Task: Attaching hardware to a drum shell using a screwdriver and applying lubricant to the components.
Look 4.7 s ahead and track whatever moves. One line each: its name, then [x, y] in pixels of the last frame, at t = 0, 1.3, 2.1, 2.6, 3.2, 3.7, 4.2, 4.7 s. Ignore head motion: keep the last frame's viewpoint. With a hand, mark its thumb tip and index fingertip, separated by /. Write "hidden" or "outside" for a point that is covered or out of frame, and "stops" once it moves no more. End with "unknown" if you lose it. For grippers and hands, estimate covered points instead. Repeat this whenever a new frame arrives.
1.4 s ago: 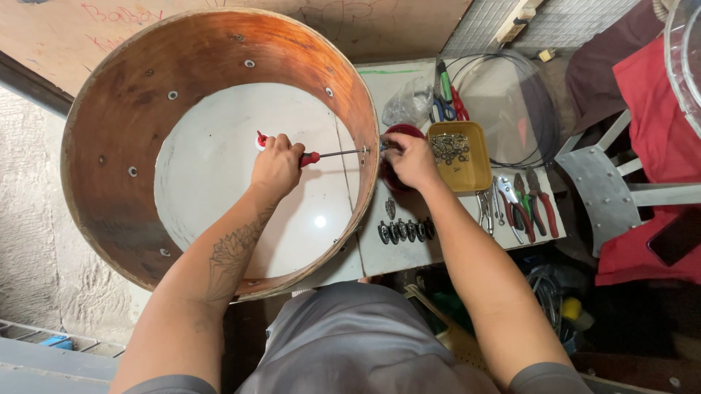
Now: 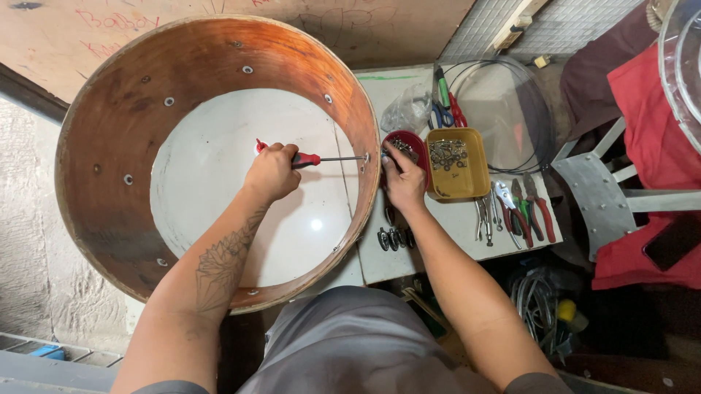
left hand: [290, 175]/[293, 154] [295, 180]/[290, 162] [298, 181]/[293, 166] [308, 188]/[298, 169] [301, 165]/[294, 157] [296, 141]/[289, 151] [288, 143]/[282, 146] [289, 150]/[293, 159]
right hand: [385, 159]/[384, 143] [372, 168]/[388, 148] [372, 163]/[385, 147] [388, 167]/[383, 155] [386, 165]/[386, 157] [387, 165]/[391, 150] [387, 161]/[389, 146] [387, 161]/[388, 145]

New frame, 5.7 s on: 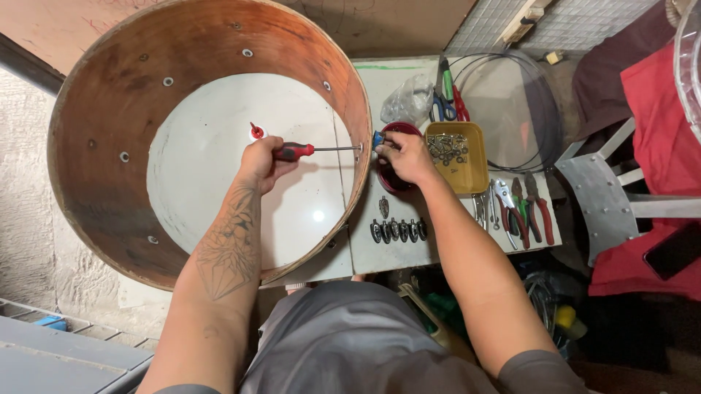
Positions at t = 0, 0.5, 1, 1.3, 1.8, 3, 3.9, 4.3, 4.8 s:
left hand: [283, 140]/[282, 140] [277, 130]/[283, 137] [272, 135]/[282, 147] [282, 141]/[278, 137] [281, 134]/[270, 132] [285, 138]/[276, 130] [283, 142]/[280, 138] [281, 135]/[278, 141] [275, 132]/[286, 150]

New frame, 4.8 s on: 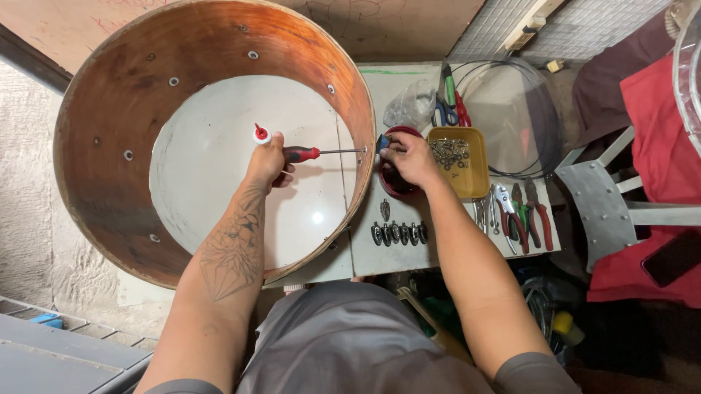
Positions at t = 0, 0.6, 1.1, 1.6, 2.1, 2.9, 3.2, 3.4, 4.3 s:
left hand: [280, 134]/[289, 151] [278, 132]/[283, 145] [281, 134]/[285, 146] [286, 136]/[284, 144] [281, 131]/[289, 147] [284, 136]/[286, 136] [289, 141]/[289, 142] [283, 136]/[286, 142] [283, 143]/[280, 132]

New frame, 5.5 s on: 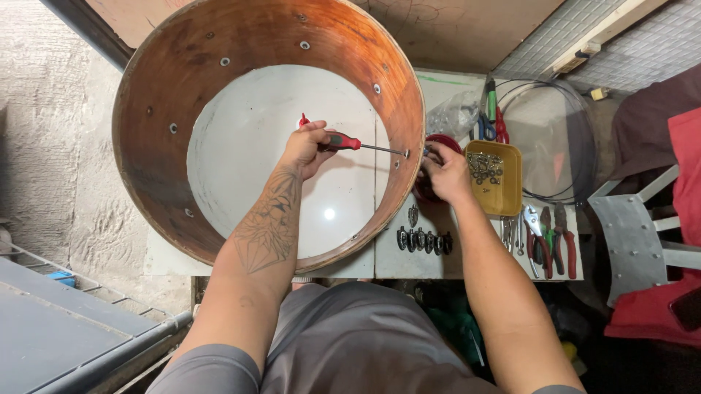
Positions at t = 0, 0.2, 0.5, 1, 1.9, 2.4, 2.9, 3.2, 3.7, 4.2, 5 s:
left hand: [328, 138]/[324, 126] [319, 121]/[328, 135] [330, 132]/[327, 130] [329, 134]/[328, 134] [326, 126]/[325, 144] [326, 124]/[328, 142] [324, 126]/[328, 146] [331, 137]/[325, 127] [330, 139]/[326, 125] [333, 144]/[322, 126] [332, 125]/[332, 135]

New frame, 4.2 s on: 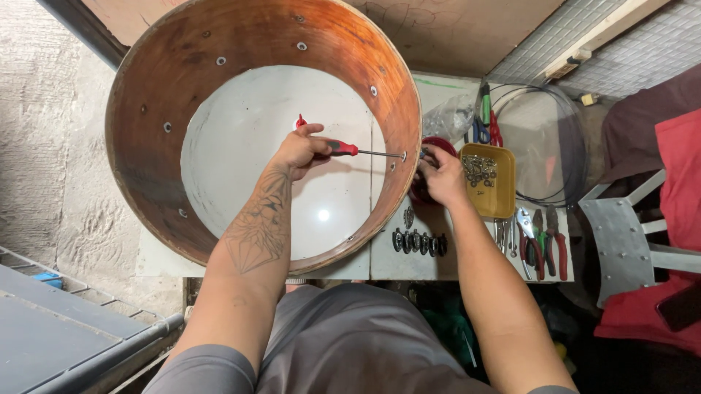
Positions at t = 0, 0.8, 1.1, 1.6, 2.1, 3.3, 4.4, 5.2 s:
left hand: [330, 147]/[319, 129] [330, 128]/[329, 138] [332, 139]/[320, 130] [328, 132]/[328, 146] [330, 141]/[328, 140] [330, 154]/[326, 142] [337, 148]/[326, 130] [337, 137]/[334, 146]
right hand: [420, 164]/[421, 147] [419, 165]/[421, 148] [421, 164]/[422, 148] [408, 171]/[426, 152] stops

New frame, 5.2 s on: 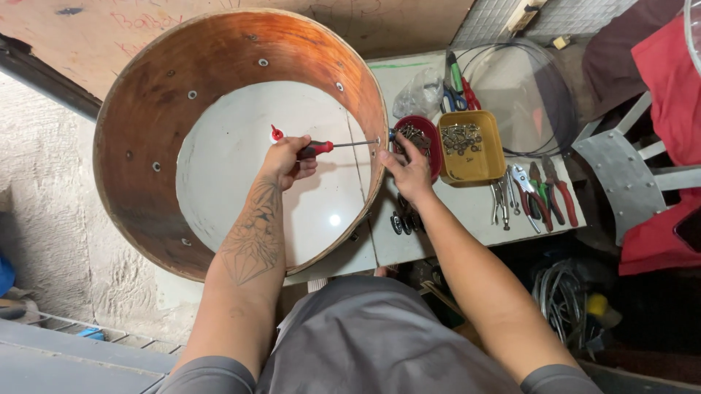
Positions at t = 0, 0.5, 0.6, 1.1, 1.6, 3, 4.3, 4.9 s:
red and black screwdriver: [328, 147] [326, 147] [326, 147] [326, 142] [327, 146] [322, 146] [295, 169] [321, 189]
left hand: [309, 137]/[309, 146] [296, 127]/[304, 152] [296, 129]/[305, 153] [305, 137]/[305, 139] [308, 141]/[309, 145] [296, 131]/[299, 147] [277, 172]/[264, 178] [314, 208]/[302, 195]
right hand: [381, 153]/[398, 134] [376, 168]/[396, 136] [376, 168]/[397, 137] [378, 168]/[398, 136] [377, 168]/[397, 136] [374, 169]/[401, 143] [387, 91]/[391, 66] [421, 201]/[424, 199]

